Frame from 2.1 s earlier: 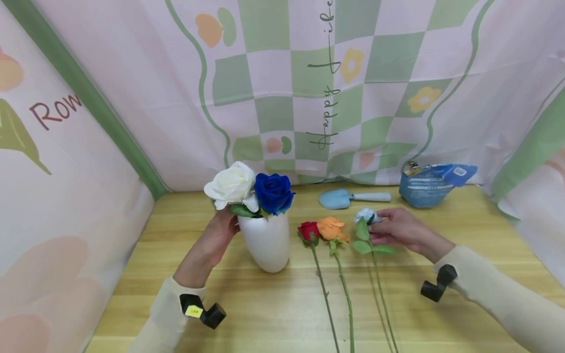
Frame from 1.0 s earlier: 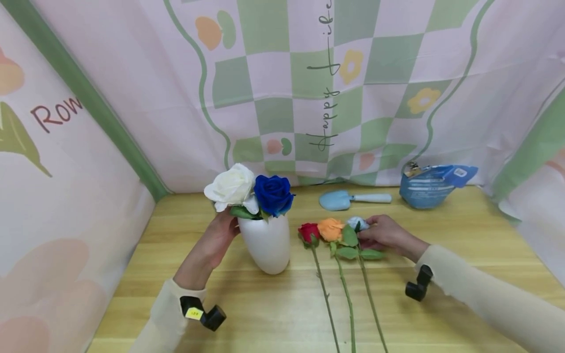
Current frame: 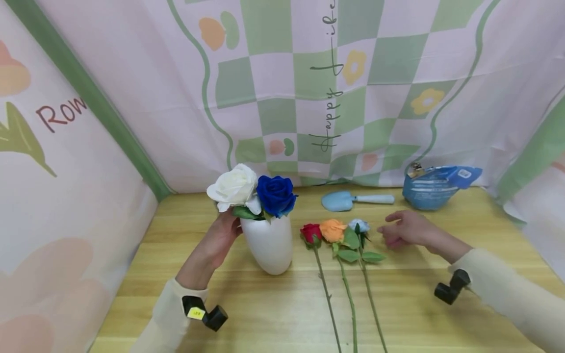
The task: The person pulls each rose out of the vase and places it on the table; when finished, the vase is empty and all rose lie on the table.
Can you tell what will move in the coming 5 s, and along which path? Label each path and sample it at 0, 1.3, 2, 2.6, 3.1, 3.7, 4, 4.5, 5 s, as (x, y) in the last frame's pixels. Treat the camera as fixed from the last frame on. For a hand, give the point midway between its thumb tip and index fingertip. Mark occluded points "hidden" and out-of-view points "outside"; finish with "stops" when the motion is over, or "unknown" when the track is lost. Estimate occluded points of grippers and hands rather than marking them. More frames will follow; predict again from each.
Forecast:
dark blue rose: (276, 195) (276, 195) (279, 177) (282, 167) (298, 166) (319, 162) (333, 159) (356, 157) (369, 159)
right hand: (394, 224) (287, 200) (288, 188) (299, 178) (304, 173) (317, 169) (329, 166) (348, 160) (361, 161)

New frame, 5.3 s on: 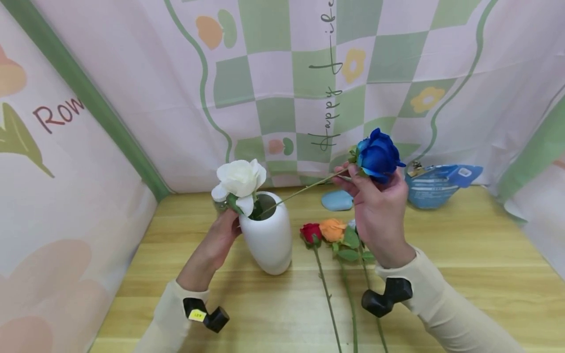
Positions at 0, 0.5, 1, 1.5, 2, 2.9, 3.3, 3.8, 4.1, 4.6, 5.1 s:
dark blue rose: (378, 156) (396, 152) (413, 156) (427, 162) (436, 168) (410, 167) (389, 200) (385, 219) (383, 223) stops
right hand: (369, 158) (385, 154) (400, 158) (412, 165) (419, 172) (412, 181) (411, 206) (404, 226) (404, 230) (403, 232) (413, 233)

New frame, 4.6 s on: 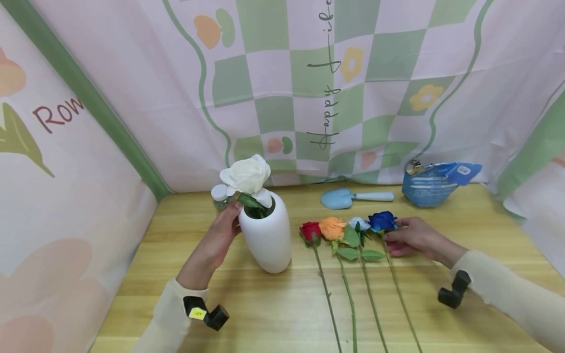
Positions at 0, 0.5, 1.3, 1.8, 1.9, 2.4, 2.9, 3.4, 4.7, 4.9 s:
white rose: (246, 175) (246, 175) (246, 175) (246, 175) (246, 175) (244, 175) (243, 163) (252, 150) (313, 142) (314, 143)
right hand: (403, 231) (412, 231) (351, 194) (297, 183) (291, 180) (265, 182) (263, 175) (271, 161) (315, 150) (318, 150)

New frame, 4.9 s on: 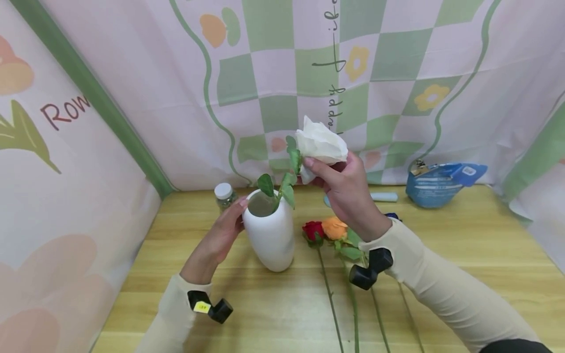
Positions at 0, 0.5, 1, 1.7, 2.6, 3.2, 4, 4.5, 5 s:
white rose: (321, 142) (340, 138) (358, 137) (358, 143) (346, 148) (379, 140) (403, 150) (430, 154) hidden
right hand: (322, 150) (337, 146) (354, 144) (353, 148) (345, 150) (375, 147) (402, 150) (425, 157) unknown

